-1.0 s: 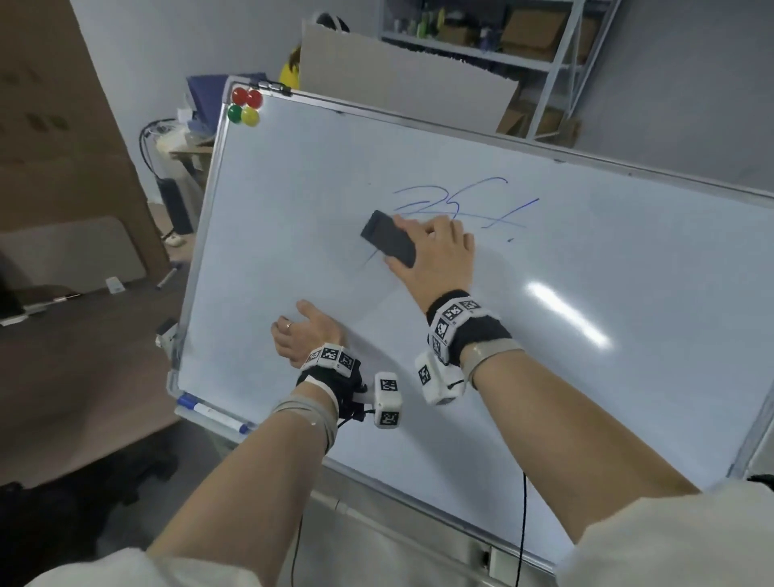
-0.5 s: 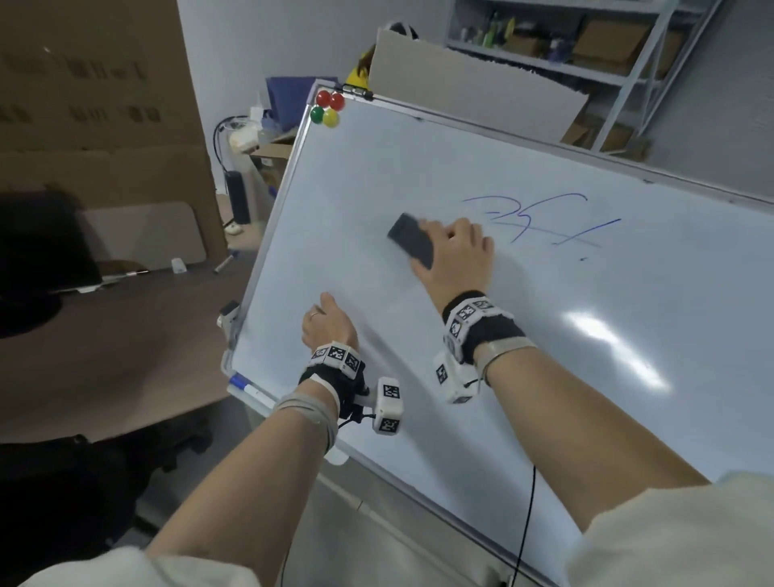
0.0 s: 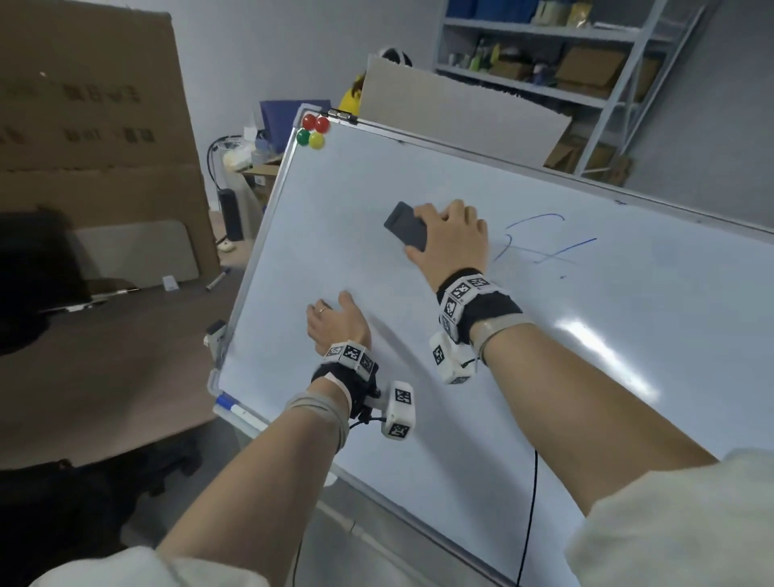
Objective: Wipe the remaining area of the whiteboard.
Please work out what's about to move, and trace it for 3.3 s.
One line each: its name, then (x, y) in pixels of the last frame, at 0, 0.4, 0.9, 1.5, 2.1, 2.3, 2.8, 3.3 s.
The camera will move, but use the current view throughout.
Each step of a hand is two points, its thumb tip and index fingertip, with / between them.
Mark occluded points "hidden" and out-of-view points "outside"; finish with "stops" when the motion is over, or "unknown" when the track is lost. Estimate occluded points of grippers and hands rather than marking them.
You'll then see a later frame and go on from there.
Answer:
dark gray whiteboard eraser: (408, 226) (523, 220) (618, 243) (600, 224) (571, 229) (523, 237) (343, 342) (281, 448)
left hand: (341, 293)/(330, 306) (387, 289)/(349, 288) (426, 290)/(380, 285) (404, 287)/(370, 281) (401, 287)/(369, 280) (388, 287)/(358, 279) (270, 381)/(246, 385) (246, 429)/(271, 438)
right hand: (409, 247)/(423, 215) (513, 240)/(544, 222) (596, 259)/(637, 246) (578, 242)/(616, 223) (559, 247)/(594, 223) (514, 257)/(542, 228) (347, 368)/(351, 335) (277, 461)/(302, 447)

